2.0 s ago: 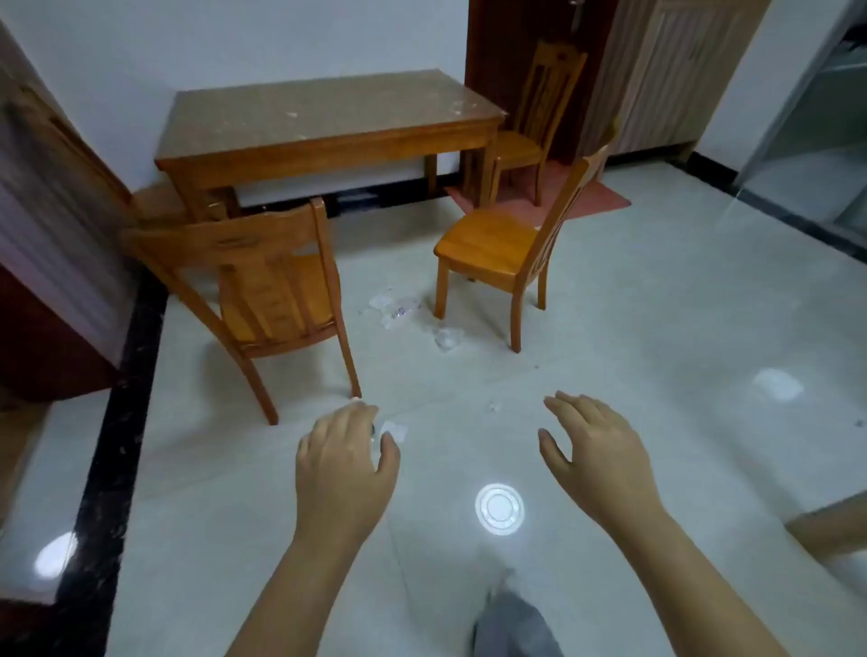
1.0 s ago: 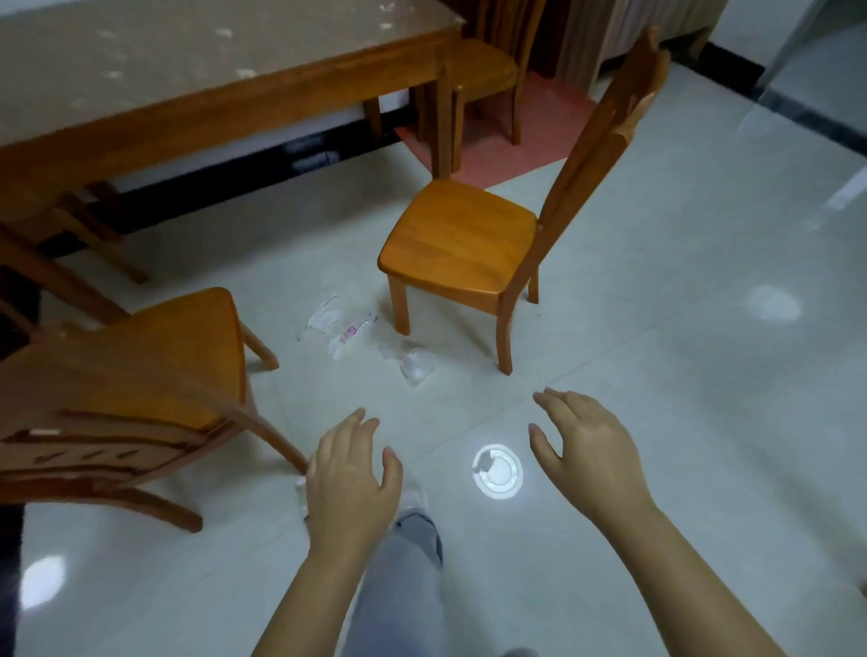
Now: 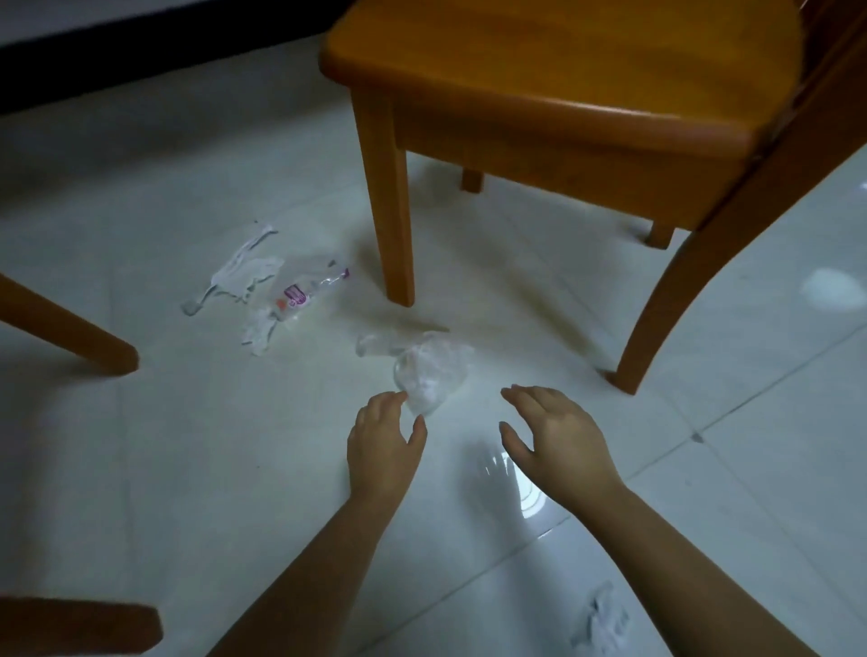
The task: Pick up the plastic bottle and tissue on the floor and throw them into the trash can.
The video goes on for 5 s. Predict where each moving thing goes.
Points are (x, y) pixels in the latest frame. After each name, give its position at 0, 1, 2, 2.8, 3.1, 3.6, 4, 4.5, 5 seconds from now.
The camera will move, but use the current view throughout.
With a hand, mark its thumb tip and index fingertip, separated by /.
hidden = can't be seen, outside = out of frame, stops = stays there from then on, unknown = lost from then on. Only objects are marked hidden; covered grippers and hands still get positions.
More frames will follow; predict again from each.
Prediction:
crumpled clear plastic bag: (431, 368) (439, 368) (528, 533) (531, 549) (532, 435) hidden hidden hidden hidden
crumpled white tissue scrap: (603, 623) (603, 623) (602, 626) (623, 605) (733, 551) hidden hidden hidden hidden
left hand: (418, 418)/(402, 396) (428, 395)/(431, 395) (506, 551)/(511, 550) (494, 568)/(509, 570) (476, 489)/(498, 489) unknown
right hand: (505, 422)/(508, 401) (512, 422)/(517, 397) (610, 650)/(605, 611) (641, 612)/(644, 613) (769, 563)/(788, 572) unknown

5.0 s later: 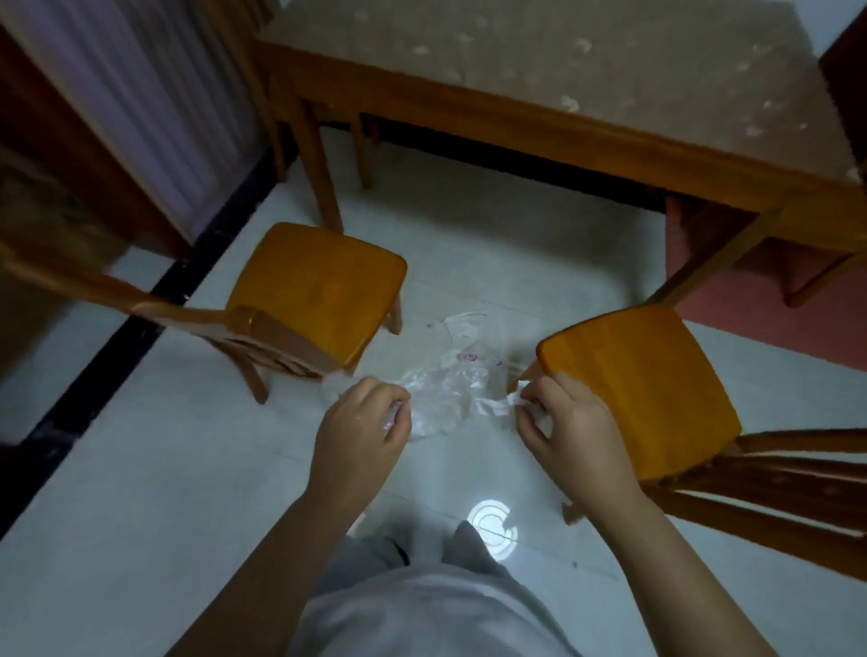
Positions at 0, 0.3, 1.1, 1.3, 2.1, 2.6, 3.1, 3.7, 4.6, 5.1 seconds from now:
crumpled clear plastic bag: (436, 396) (377, 445) outside outside outside outside outside outside outside outside
crumpled white tissue scrap: (501, 404) (451, 445) outside outside outside outside outside outside hidden hidden
left hand: (405, 410)/(405, 403) (350, 494)/(350, 489) outside outside outside outside outside outside outside outside
right hand: (518, 412)/(524, 406) (468, 429)/(471, 421) outside outside outside outside outside outside outside outside

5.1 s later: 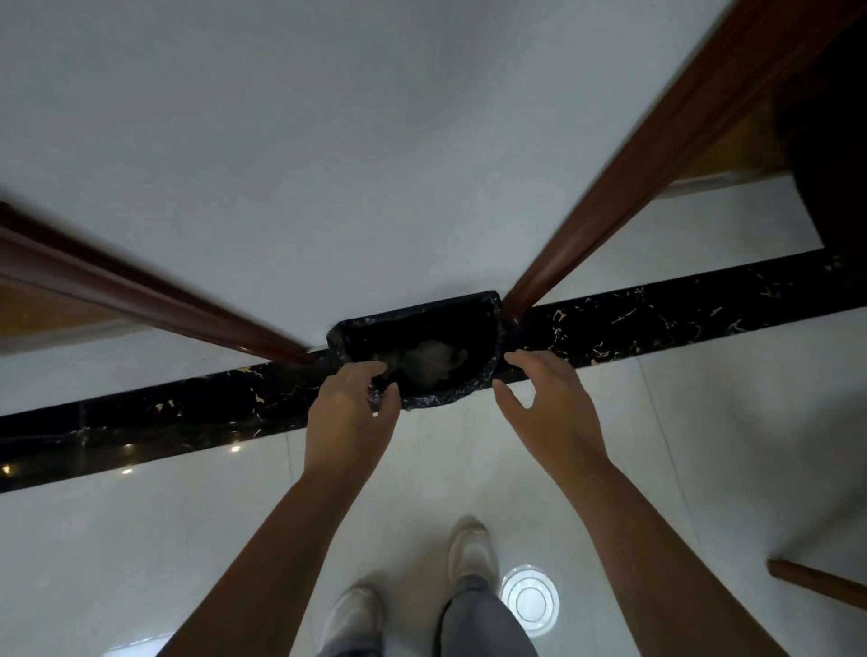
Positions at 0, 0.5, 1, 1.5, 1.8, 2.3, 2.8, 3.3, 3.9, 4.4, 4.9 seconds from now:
left hand: (391, 386)/(381, 363) (395, 654)/(383, 564) unknown
right hand: (498, 376)/(506, 344) (628, 646)/(656, 592) unknown

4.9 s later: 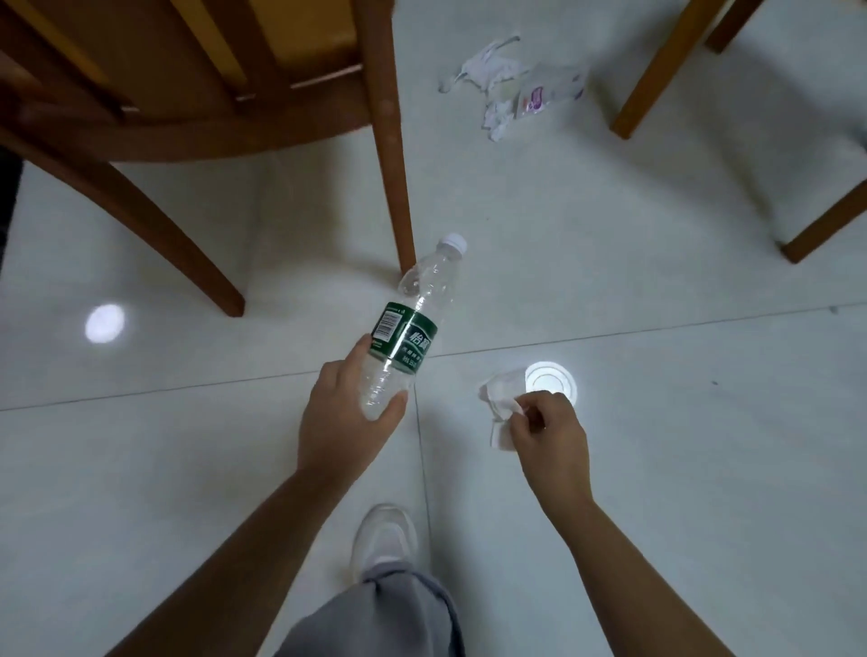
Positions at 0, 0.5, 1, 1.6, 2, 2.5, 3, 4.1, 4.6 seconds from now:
plastic bottle with green label: (408, 329) (445, 247) hidden hidden hidden hidden hidden outside outside
folded white tissue: (504, 405) outside hidden hidden hidden hidden hidden outside outside

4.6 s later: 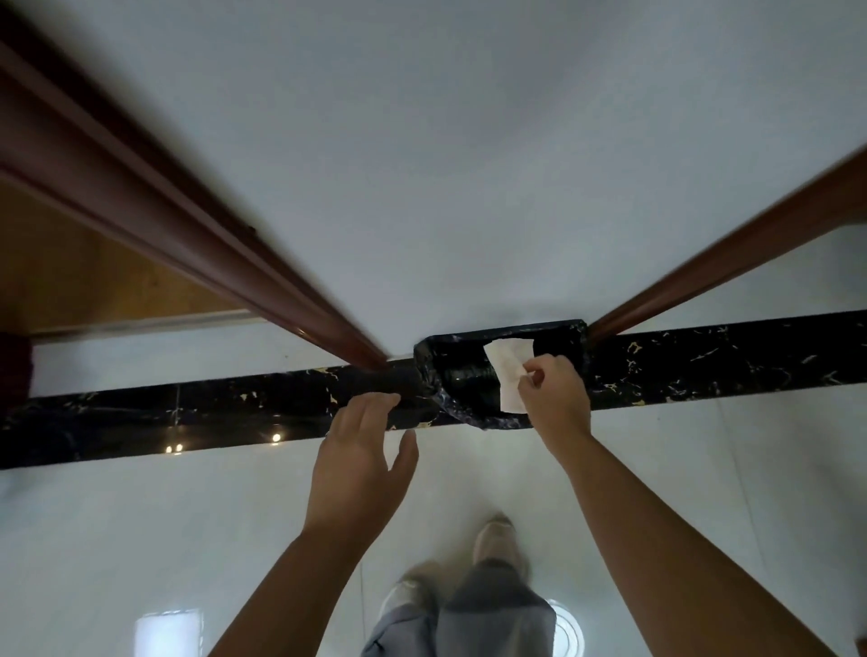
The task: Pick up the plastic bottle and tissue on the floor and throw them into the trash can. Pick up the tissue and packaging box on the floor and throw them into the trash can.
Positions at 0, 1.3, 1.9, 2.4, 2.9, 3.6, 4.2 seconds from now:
folded white tissue: (509, 371) (507, 397) (507, 397) hidden hidden hidden hidden

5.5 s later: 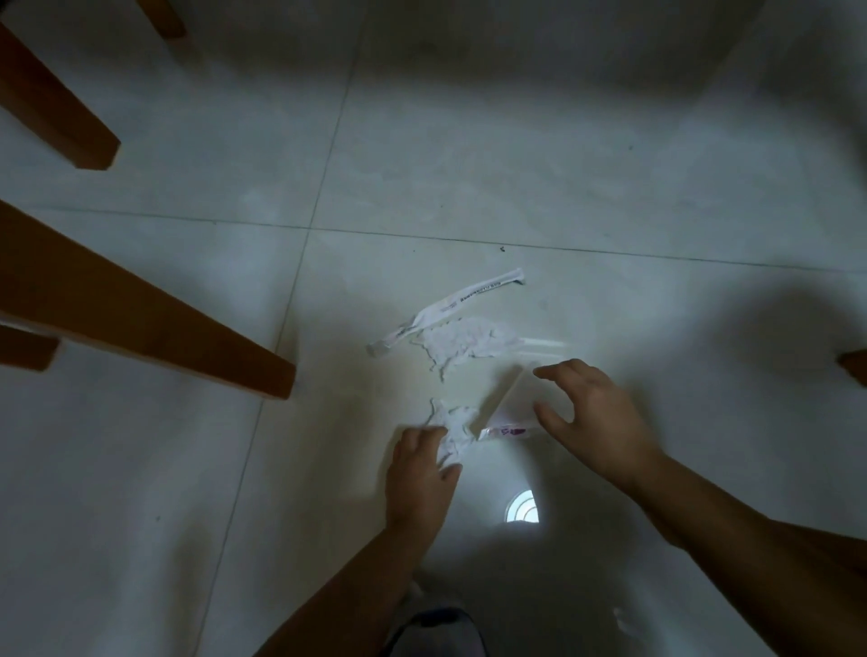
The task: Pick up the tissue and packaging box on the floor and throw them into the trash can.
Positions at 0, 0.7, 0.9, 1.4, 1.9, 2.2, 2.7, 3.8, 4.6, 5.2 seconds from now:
torn white tissue scrap: (451, 429) (420, 423) (407, 426) (388, 442) (405, 438) (399, 421) hidden hidden hidden hidden
clear packaging box with purple label: (520, 409) (520, 409) (515, 410) (491, 433) (503, 437) (522, 442) hidden hidden hidden hidden
left hand: (455, 465)/(446, 428) (417, 445)/(409, 437) (403, 449)/(395, 436) (387, 462)/(377, 451) (401, 457)/(393, 447) (398, 444)/(385, 425) unknown
right hand: (538, 406)/(537, 373) (527, 406)/(533, 363) (509, 407)/(526, 357) (480, 440)/(491, 371) (492, 455)/(495, 401) (514, 450)/(536, 394) unknown

